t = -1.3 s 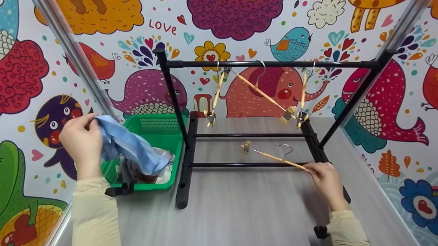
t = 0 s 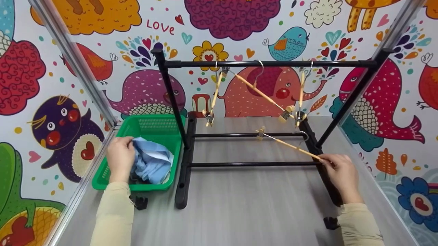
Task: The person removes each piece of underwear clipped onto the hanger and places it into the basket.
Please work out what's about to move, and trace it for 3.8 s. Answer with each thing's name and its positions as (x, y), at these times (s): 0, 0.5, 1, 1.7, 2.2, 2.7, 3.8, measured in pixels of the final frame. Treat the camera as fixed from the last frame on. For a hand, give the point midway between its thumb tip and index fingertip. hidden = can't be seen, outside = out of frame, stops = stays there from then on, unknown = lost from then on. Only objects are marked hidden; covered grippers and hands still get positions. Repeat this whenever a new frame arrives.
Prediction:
wooden clip hanger: (294, 147) (302, 142) (309, 134) (324, 121) (334, 113) (344, 102) (351, 87)
left hand: (131, 143) (144, 152) (152, 153) (170, 160) (181, 164) (193, 166) (210, 168)
right hand: (320, 161) (327, 157) (334, 148) (348, 135) (360, 127) (374, 119) (378, 103)

